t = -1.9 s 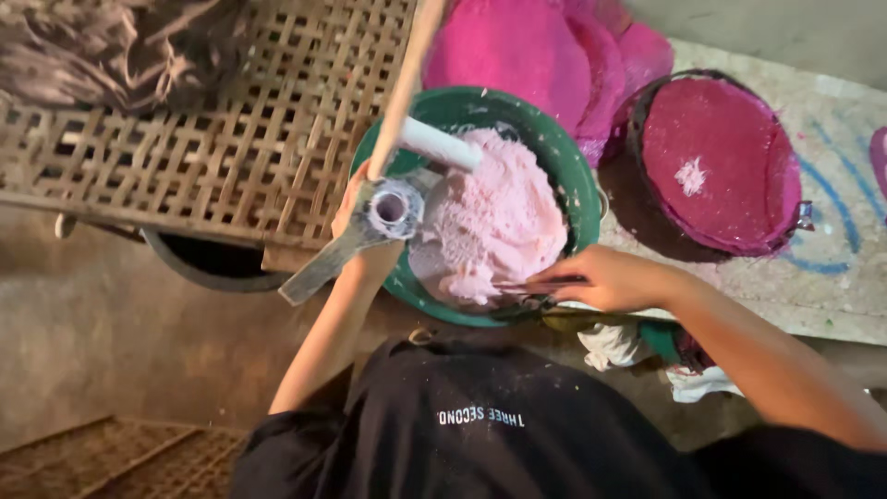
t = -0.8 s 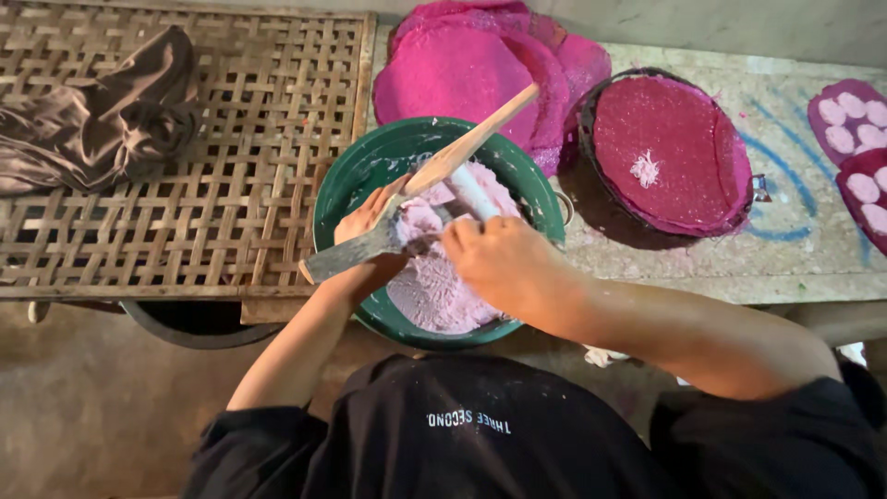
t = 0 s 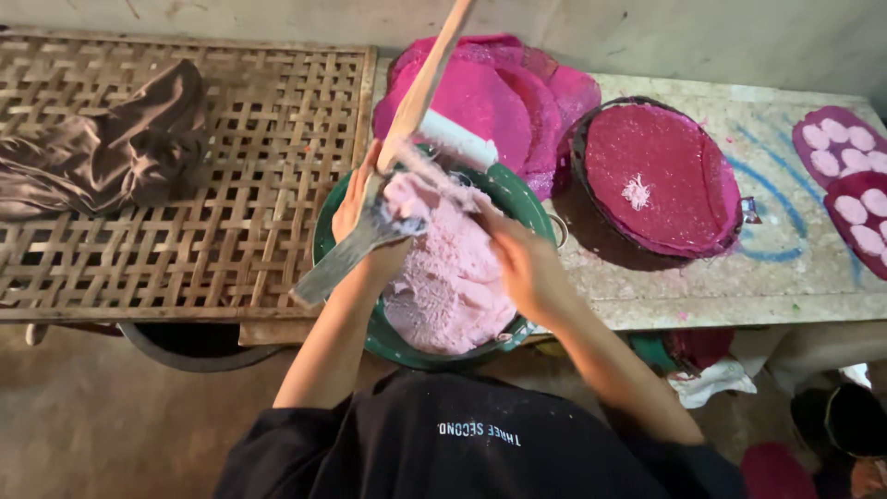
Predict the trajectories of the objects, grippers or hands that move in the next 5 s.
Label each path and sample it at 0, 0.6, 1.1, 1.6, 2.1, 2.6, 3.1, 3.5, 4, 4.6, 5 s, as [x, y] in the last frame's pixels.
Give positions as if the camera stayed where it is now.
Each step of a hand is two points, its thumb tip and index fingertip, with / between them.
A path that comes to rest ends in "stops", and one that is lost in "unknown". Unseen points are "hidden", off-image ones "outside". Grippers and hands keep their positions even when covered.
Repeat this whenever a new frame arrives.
wooden press base with brass cylinder: [381, 222] [397, 192] [402, 236] [414, 237] [474, 222] [484, 215] [540, 186] [688, 206] [690, 234] [480, 278] [498, 250]
wooden press plunger with white piston: [413, 111] [420, 101] [468, 209] [509, 179] [519, 167] [471, 113] [536, 106] outside [719, 215] [449, 242] [460, 224]
thin wooden spatula: [450, 187] [452, 223] [533, 253] [417, 205] [494, 198] [550, 192] [529, 216] stops
small clump of pink dough strands: [636, 193] [636, 193] [636, 193] [636, 193] [636, 193] [636, 193] [636, 193] [636, 193] [636, 193] [651, 200] [749, 111]
left hand: [407, 199]/[372, 148] [415, 184]/[401, 129] [432, 245]/[436, 209] [451, 241]/[447, 213] [500, 221]/[490, 172] [488, 195]/[468, 169] [564, 201]/[554, 169] [710, 224]/[708, 195] [694, 246]/[696, 215] [500, 266]/[488, 259] [518, 250]/[501, 243]
right hand: [491, 254]/[483, 217] [480, 263]/[471, 232] [459, 265]/[456, 249] [472, 218]/[465, 206] [540, 230]/[533, 218] [576, 206]/[560, 186] [607, 164]/[565, 139] outside outside/[848, 87] [649, 204]/[650, 197] [767, 121]/[757, 118]

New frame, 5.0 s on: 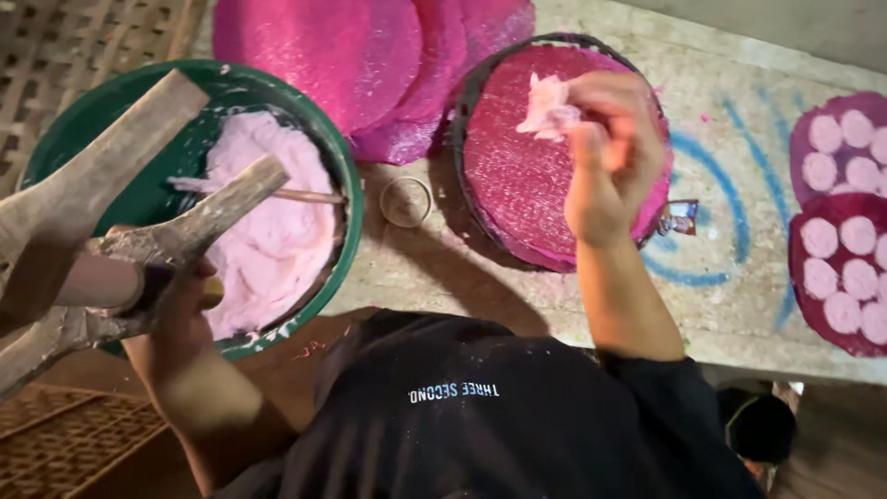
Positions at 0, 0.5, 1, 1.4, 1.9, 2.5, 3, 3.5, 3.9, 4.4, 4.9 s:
wooden press base with brass cylinder: [146, 270] [377, 317] [632, 214] [687, 202] [534, 220] [515, 182] [525, 176] [511, 185] [520, 173] [549, 146] [659, 189]
wooden press plunger with white piston: [35, 243] [383, 278] [692, 254] [750, 247] [589, 197] [554, 160] [559, 159] [544, 165] [550, 153] [602, 154] [699, 215]
white ring mold: [406, 202] [406, 202] [389, 214] [454, 175] [511, 180] [511, 180] [511, 180] [511, 180] [511, 180] [511, 180] [506, 129]
left hand: [192, 267]/[168, 255] [375, 249]/[382, 217] [377, 202]/[362, 176] [429, 176]/[424, 172] [458, 110]/[531, 82] [435, 88]/[459, 80] [457, 87]/[477, 83] [448, 88]/[470, 87] [451, 74]/[475, 71] [493, 177]/[487, 123] [497, 152]/[479, 85]
right hand: [570, 131]/[568, 119] [531, 207]/[435, 208] [621, 310]/[600, 245] [667, 292]/[651, 226] [617, 234]/[562, 277] [596, 177]/[577, 227] [591, 176]/[591, 225] [580, 184]/[580, 239] [582, 172]/[581, 217] [632, 206]/[576, 204] [708, 252]/[640, 220]

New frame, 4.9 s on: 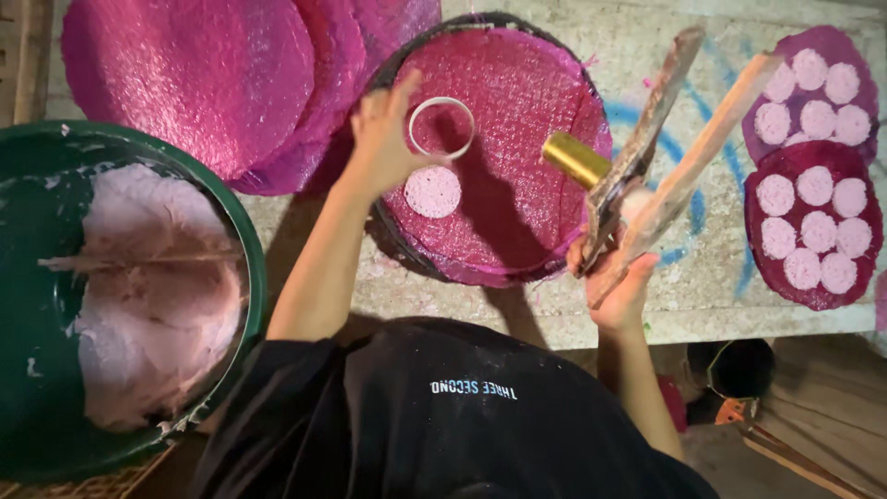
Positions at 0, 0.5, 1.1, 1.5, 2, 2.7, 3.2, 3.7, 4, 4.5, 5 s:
wooden press base with brass cylinder: [610, 191] [627, 186] [603, 189] [475, 204] [453, 187] [448, 182] [462, 159] [459, 139] [537, 118] [641, 184] [316, 467]
wooden press plunger with white piston: [654, 219] [669, 214] [648, 214] [518, 187] [484, 167] [472, 161] [485, 145] [491, 134] [567, 118] [671, 193] outside
white ring mold: [441, 129] [441, 117] [440, 159] [450, 185] [450, 185] [450, 185] [450, 185] [450, 185] [444, 173] [450, 121] [434, 91]
left hand: [435, 155]/[403, 81] [360, 160]/[370, 142] [432, 194]/[431, 181] [363, 71]/[434, 73] [346, 88]/[382, 106] [352, 80]/[380, 103] [368, 61]/[393, 82] [398, 121]/[424, 124] [414, 188]/[410, 133] [462, 166]/[443, 52] [389, 451]/[397, 423]
right hand: [663, 265]/[594, 223] [675, 263]/[599, 223] [653, 266]/[584, 227] [556, 197]/[530, 239] [518, 177]/[531, 221] [511, 169]/[525, 208] [518, 153]/[531, 182] [527, 154]/[530, 178] [587, 160]/[555, 179] [655, 240]/[604, 235] outside/[421, 432]

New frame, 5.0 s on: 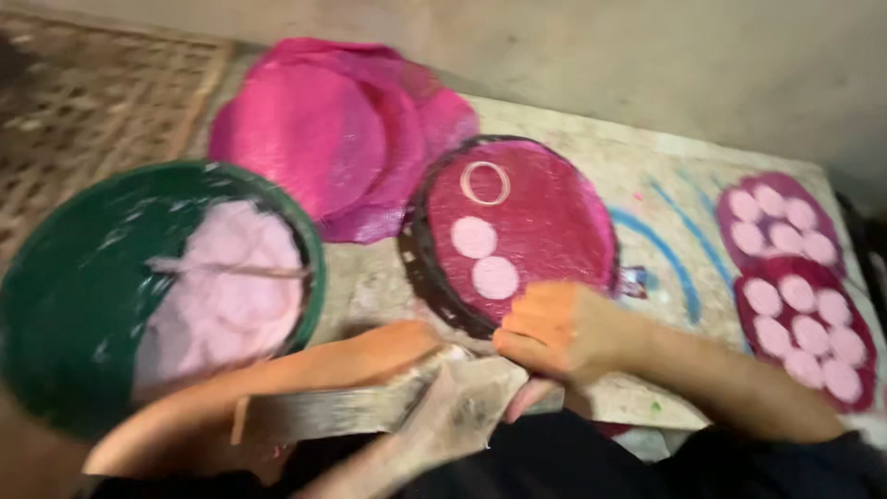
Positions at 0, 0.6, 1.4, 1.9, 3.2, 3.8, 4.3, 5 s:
wooden press base with brass cylinder: [409, 388] [214, 493] [38, 403] [43, 396] [143, 331] [97, 326] [129, 282] [234, 309]
wooden press plunger with white piston: [464, 402] outside outside [2, 301] [163, 233] [75, 212] [14, 165] [319, 181]
thin wooden spatula: [229, 269] [229, 269] [228, 259] [222, 322] [229, 298] [191, 268] [230, 223] [240, 267]
left hand: [459, 391]/[463, 378] outside/[226, 468] [85, 376]/[39, 360] [87, 363]/[24, 351] [181, 307]/[155, 272] [130, 283]/[74, 258] [138, 259]/[6, 228] [264, 348]/[291, 317]
right hand: [508, 408]/[494, 345] [322, 495]/[350, 450] [271, 262]/[271, 253] [241, 332]/[239, 309] [297, 308]/[283, 301] [258, 290]/[235, 266] [277, 272]/[256, 243] [339, 241]/[277, 194]

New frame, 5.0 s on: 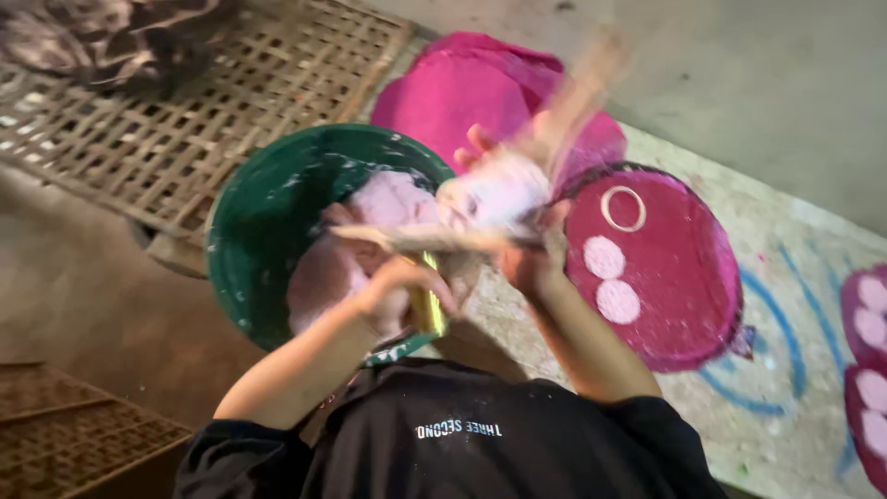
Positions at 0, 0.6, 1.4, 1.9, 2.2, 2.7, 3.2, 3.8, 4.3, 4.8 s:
wooden press base with brass cylinder: [423, 247] [539, 325] [714, 331] [734, 317] [712, 329] [657, 306] [623, 274] [620, 258] [622, 253] [638, 241]
wooden press plunger with white piston: [541, 152] [609, 354] [755, 363] [781, 357] [755, 371] [699, 289] [649, 265] [642, 251] [649, 250] [674, 253]
thin wooden spatula: [405, 218] [398, 250] stops
white ring mold: [624, 208] [624, 208] [624, 208] [626, 229] [621, 247] [695, 218] stops
round black tray with red mat: [644, 268] [644, 268] [662, 266] [755, 195] stops
left hand: [440, 287]/[463, 269] [580, 369]/[589, 346] [550, 230]/[552, 214] [583, 284]/[605, 252] [588, 296]/[600, 276] [606, 199]/[652, 202] [565, 190]/[579, 200] [567, 169]/[581, 185] [576, 172]/[590, 187] [606, 224]/[599, 192]
right hand: [550, 207]/[488, 157] [597, 372]/[629, 331] [698, 405]/[688, 389] [717, 382]/[707, 359] [694, 393]/[700, 410] [722, 318]/[676, 359] [684, 285]/[672, 330] [671, 270]/[654, 305] [680, 272]/[676, 314] [706, 285]/[661, 293]

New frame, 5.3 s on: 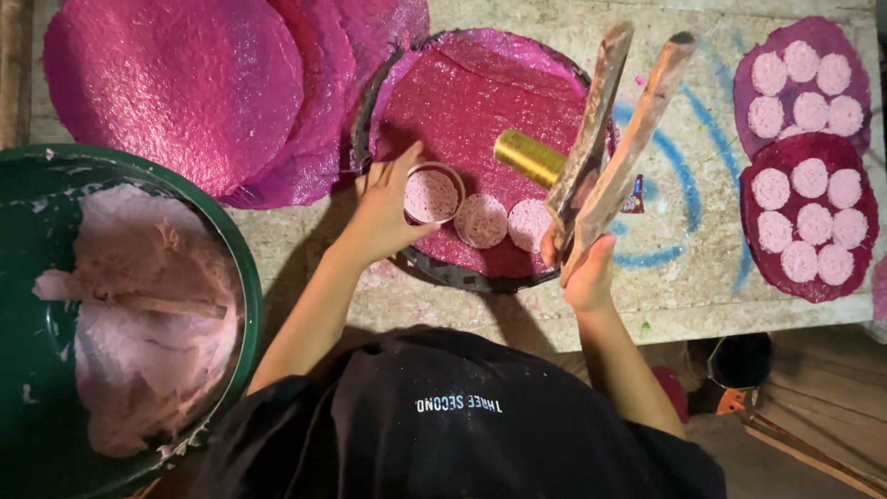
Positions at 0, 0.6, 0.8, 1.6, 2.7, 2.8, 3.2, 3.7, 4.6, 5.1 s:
wooden press base with brass cylinder: [571, 180] [536, 171] [482, 181] [243, 483] outside outside outside outside [6, 364] outside
wooden press plunger with white piston: [607, 187] [575, 171] [524, 173] outside outside outside outside outside outside outside
thin wooden spatula: [136, 299] [136, 299] [136, 299] [136, 299] [18, 310] [16, 317] [8, 347] outside outside outside
white ring mold: [432, 193] [440, 153] [430, 154] [390, 155] stops
left hand: [437, 230]/[417, 143] [426, 142]/[394, 73] [460, 209]/[465, 141] [218, 472]/[243, 430] outside outside outside outside [17, 345]/outside outside
right hand: [618, 247]/[554, 237] [607, 224]/[548, 221] [547, 225]/[532, 240] outside [100, 267]/[113, 260] [83, 299]/[100, 292] [153, 398]/[149, 390] [109, 326]/[106, 307] [70, 392]/[37, 385] [3, 373]/outside

